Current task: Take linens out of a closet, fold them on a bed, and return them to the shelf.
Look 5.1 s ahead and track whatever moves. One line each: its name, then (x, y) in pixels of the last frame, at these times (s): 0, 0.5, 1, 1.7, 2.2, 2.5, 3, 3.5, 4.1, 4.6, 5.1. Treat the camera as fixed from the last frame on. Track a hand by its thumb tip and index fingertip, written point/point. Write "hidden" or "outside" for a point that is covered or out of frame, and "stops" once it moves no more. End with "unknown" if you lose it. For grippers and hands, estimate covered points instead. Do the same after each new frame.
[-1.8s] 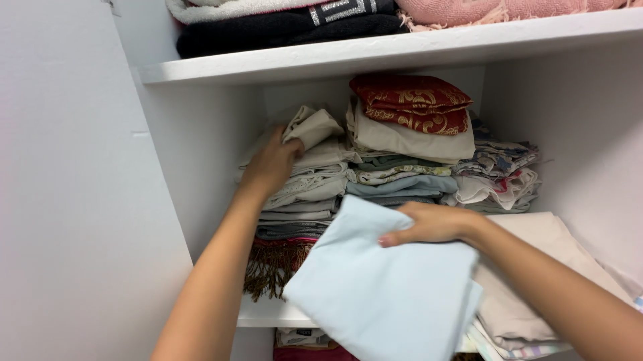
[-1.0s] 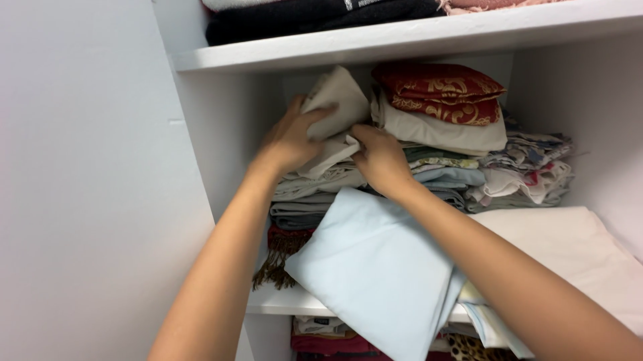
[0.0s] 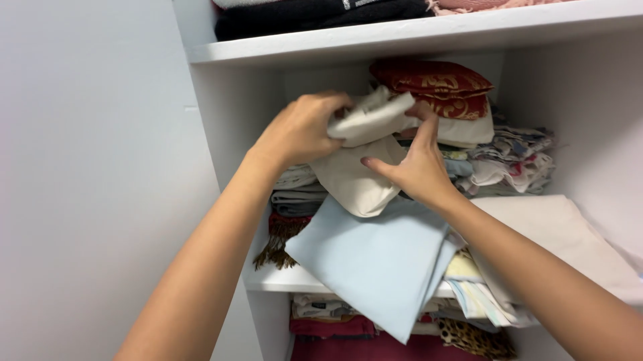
khaki cream folded cloth: (370, 118) (350, 151) (401, 179) (421, 168) (544, 182) (598, 214) (577, 211) (574, 241) outside outside outside
off-white long pillowcase: (357, 180) (368, 235) (422, 117) (392, 237) (396, 186) (400, 172) (399, 167) (458, 189) (540, 238) (515, 207) (582, 289)
left hand: (333, 142)/(344, 93) (412, 206)/(413, 173) (378, 164)/(353, 130) (400, 137)/(401, 146) (362, 170)/(351, 167) (357, 146)/(352, 155) (344, 155)/(355, 167) (434, 127)/(465, 154) (492, 268)/(458, 163) (448, 157)/(427, 148) outside
right hand: (367, 160)/(410, 108) (428, 162)/(411, 167) (469, 155)/(451, 155) (421, 226)/(426, 165) (583, 161)/(549, 159) (603, 166)/(566, 170) (589, 164)/(556, 179) (577, 172)/(540, 170) (642, 206)/(594, 205) outside/(635, 194) outside

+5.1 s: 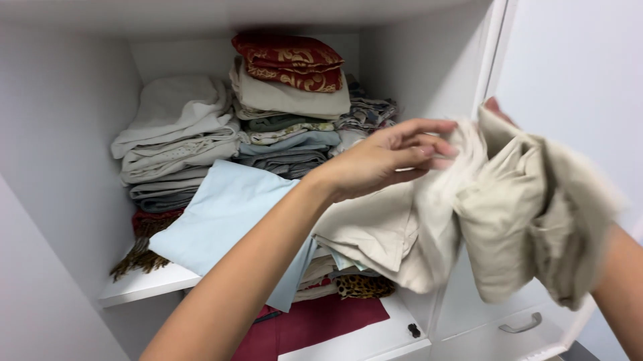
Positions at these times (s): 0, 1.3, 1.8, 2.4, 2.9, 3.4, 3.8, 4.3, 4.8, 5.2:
khaki cream folded cloth: (537, 216) (616, 203) (597, 213) (600, 206) (569, 212) (460, 191) (363, 222) (459, 197) (501, 189) (510, 225)
off-white long pillowcase: (422, 221) (405, 200) (378, 200) (382, 209) (374, 216) (303, 200) (252, 181) (351, 215) (356, 208) (366, 157)
left hand: (432, 150)/(453, 129) (254, 114)/(249, 100) (206, 131)/(204, 120) (276, 193)/(285, 150) (270, 200)/(271, 197) (221, 181)/(168, 160) (216, 170)/(206, 166) (358, 161)/(361, 176) (326, 196)/(314, 181) (343, 140)/(311, 122)
right hand: (503, 140)/(479, 150) (601, 78)/(540, 135) (629, 165)/(561, 199) outside/(603, 256) (617, 130)/(535, 160) (429, 79)/(401, 109) (313, 146)/(318, 148) (421, 94)/(412, 145) (507, 78)/(474, 122) (478, 131)/(460, 177)

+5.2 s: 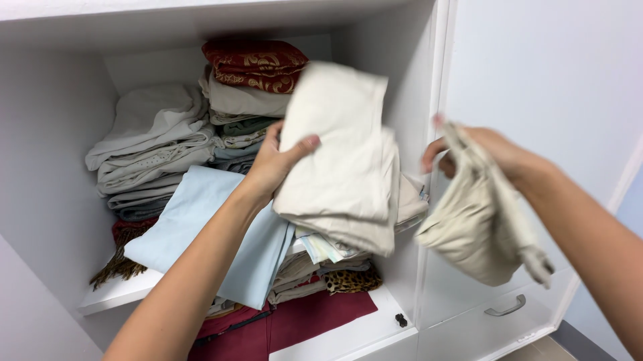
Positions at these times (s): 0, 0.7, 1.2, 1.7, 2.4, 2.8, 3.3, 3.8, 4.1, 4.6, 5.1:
light blue folded cloth: (206, 221) (206, 221) (206, 221) (206, 221) (199, 235) (192, 166) (331, 159) (305, 162) (298, 186) stops
khaki cream folded cloth: (482, 211) (454, 213) (461, 214) (449, 234) (385, 213) (400, 209) (455, 195) (416, 198) (345, 208) stops
off-white long pillowcase: (337, 155) (338, 164) (339, 128) (342, 189) (352, 220) stops
bunch of white folded linens: (151, 135) (151, 135) (151, 135) (151, 135) (151, 135) (151, 135) (151, 135) (151, 135) (151, 135) (143, 117) (144, 118)
left hand: (319, 141)/(290, 125) (308, 157)/(276, 159) (310, 125)/(294, 123) (348, 191)/(337, 165) (202, 259)/(235, 226) (196, 144)/(201, 146) (311, 143)/(322, 151) (306, 170)/(286, 144) (199, 123)/(158, 87) (98, 113)/(110, 122) (94, 105)/(108, 120)
right hand: (446, 124)/(435, 169) (398, 146)/(394, 158) (404, 130)/(418, 128) (375, 178)/(386, 173) (307, 151)/(319, 159) (328, 138)/(340, 140) (383, 108)/(386, 86) (324, 131)/(337, 145) (285, 144)/(309, 146) (283, 141)/(306, 155) (297, 158)/(308, 157)

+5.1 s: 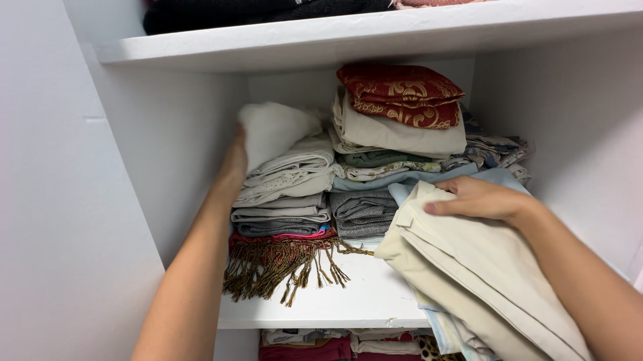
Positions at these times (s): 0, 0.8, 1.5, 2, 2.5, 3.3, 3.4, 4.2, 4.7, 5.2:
light blue folded cloth: (492, 183) (492, 183) (492, 183) (492, 183) (492, 183) (492, 183) (492, 183) (492, 183) (492, 183) (477, 292)
khaki cream folded cloth: (472, 271) (482, 229) (480, 232) (469, 230) (499, 237) (515, 260) (515, 260) (515, 260) (515, 260) (519, 244)
off-white long pillowcase: (520, 321) (520, 321) (520, 321) (520, 321) (520, 321) (520, 321) (520, 321) (520, 321) (520, 321) (481, 335)
pale beige folded sheet: (536, 344) (536, 344) (536, 344) (536, 344) (536, 344) (536, 344) (536, 344) (536, 344) (536, 344) (487, 355)
bunch of white folded linens: (279, 142) (292, 143) (288, 143) (290, 147) (278, 158) stops
left hand: (240, 124)/(245, 136) (300, 170)/(279, 145) (294, 158)/(271, 147) (304, 192)/(281, 152) (303, 204)/(323, 147) (388, 144)/(389, 118) (417, 155)/(421, 132) (470, 165)/(459, 151) (473, 201)/(476, 183) (424, 237)/(420, 199)
right hand: (423, 204)/(430, 200) (461, 170)/(477, 173) (458, 173)/(455, 178) (455, 178)/(474, 167) (460, 174)/(459, 155) (428, 233)/(420, 207) (432, 218)/(438, 191) (441, 216)/(460, 201) (451, 215)/(468, 207) (466, 301)/(453, 222)

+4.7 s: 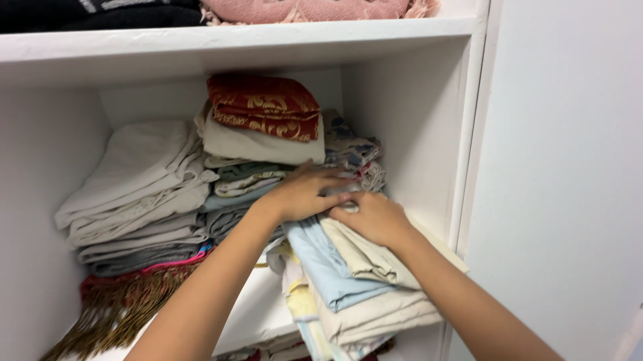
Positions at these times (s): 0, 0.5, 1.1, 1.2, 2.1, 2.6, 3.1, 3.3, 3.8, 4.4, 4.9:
light blue folded cloth: (327, 266) (309, 282) (319, 248) (322, 238) (303, 281) stops
khaki cream folded cloth: (382, 251) (378, 236) (371, 225) (371, 219) (331, 280) stops
off-white long pillowcase: (372, 311) (343, 332) (351, 286) (353, 274) (348, 357) stops
pastel striped pillowcase: (327, 343) (327, 343) (368, 315) (375, 312) (25, 360) outside outside outside outside outside outside
pastel floral ruffled pillowcase: (296, 286) (296, 286) (290, 246) (288, 241) outside outside outside outside outside outside outside
pale beige folded sheet: (387, 329) (358, 344) (391, 299) (393, 288) (412, 305) stops
left hand: (346, 200)/(352, 182) (303, 243)/(302, 205) (317, 306)/(328, 292) (313, 293)/(326, 279) (99, 215)/(122, 200) (121, 285)/(148, 266) outside outside outside outside outside
right hand: (330, 216)/(348, 205) (338, 299)/(322, 224) (363, 272)/(326, 212) (361, 252)/(331, 205) outside/(191, 279) outside/(126, 310) outside outside outside outside outside

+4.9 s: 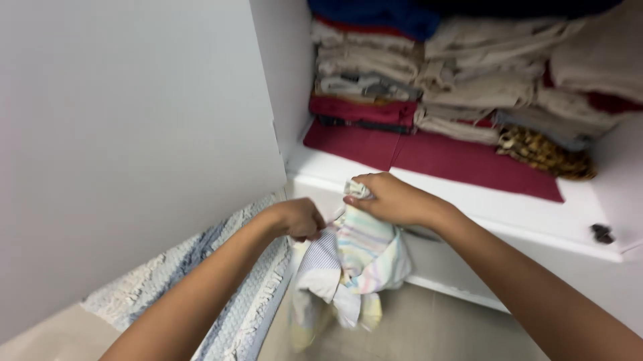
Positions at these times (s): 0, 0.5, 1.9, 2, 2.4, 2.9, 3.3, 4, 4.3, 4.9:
pastel striped pillowcase: (370, 246) (411, 205) hidden hidden hidden hidden hidden hidden hidden hidden
pastel floral ruffled pillowcase: (327, 286) outside hidden hidden hidden hidden hidden hidden hidden hidden
left hand: (319, 239)/(324, 229) (343, 116)/(353, 125) unknown
right hand: (343, 201)/(350, 195) (378, 108)/(388, 65) unknown

